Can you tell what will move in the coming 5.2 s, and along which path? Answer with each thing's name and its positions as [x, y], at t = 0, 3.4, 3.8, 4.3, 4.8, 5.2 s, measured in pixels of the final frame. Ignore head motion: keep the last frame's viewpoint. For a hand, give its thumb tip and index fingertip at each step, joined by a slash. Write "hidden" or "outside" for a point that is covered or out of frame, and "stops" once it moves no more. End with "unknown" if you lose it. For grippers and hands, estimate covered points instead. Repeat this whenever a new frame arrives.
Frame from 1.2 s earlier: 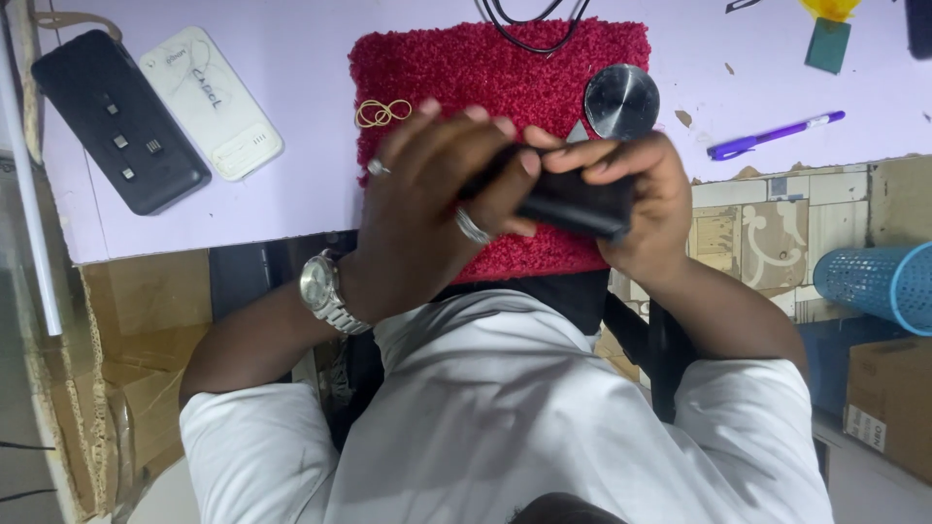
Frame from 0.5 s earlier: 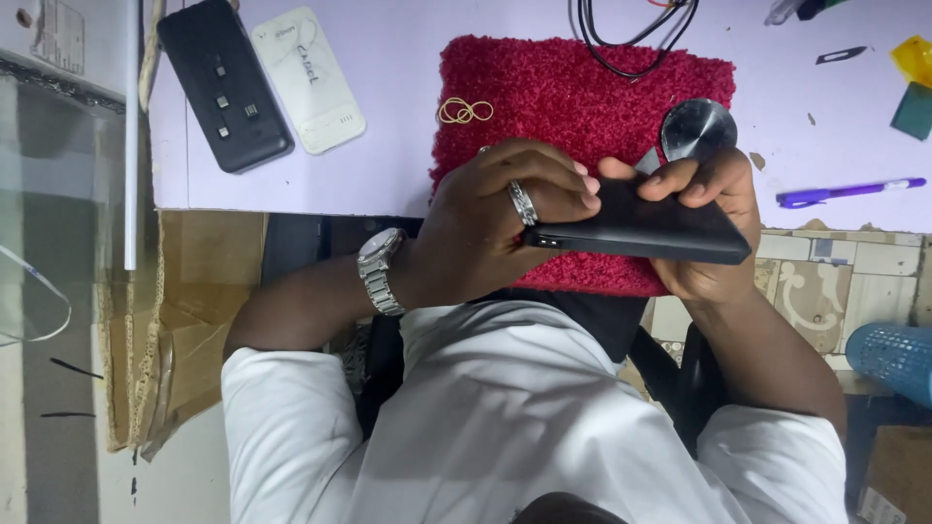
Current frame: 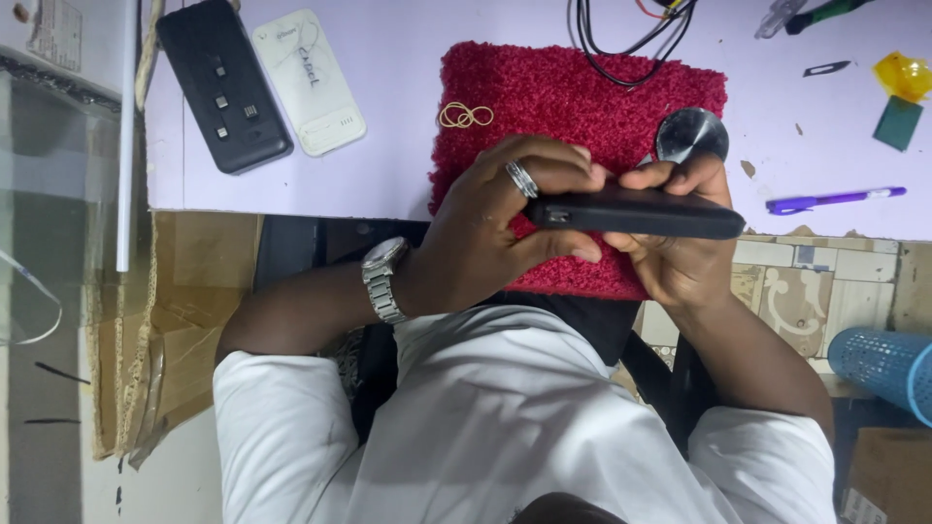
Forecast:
black power bank: [635, 213] [567, 112] [553, 131] [542, 160] [532, 171] [529, 172]
clear-handled screwdriver: [779, 16] hidden [652, 47] [620, 77] [598, 105] [599, 114]
left hand: [599, 255]/[597, 183] [567, 167]/[551, 96] [555, 171]/[533, 133] [557, 179]/[536, 138] [556, 183]/[530, 152] [553, 183]/[529, 151]

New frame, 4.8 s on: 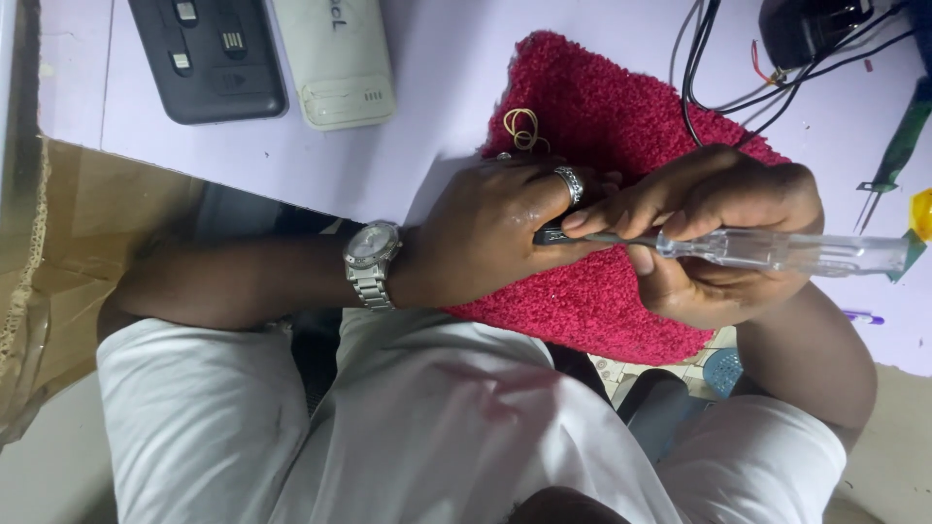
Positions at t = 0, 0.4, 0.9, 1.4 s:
black power bank: [582, 227] [577, 226] [579, 222] [608, 232]
clear-handled screwdriver: [743, 249] [733, 251] [729, 258] [781, 208]
left hand: [603, 249]/[589, 207] [599, 246]/[588, 204] [606, 240]/[563, 216] [601, 260]/[584, 198]
right hand: [634, 254]/[665, 226] [625, 252]/[658, 232] [621, 239]/[668, 238] [686, 235]/[700, 194]

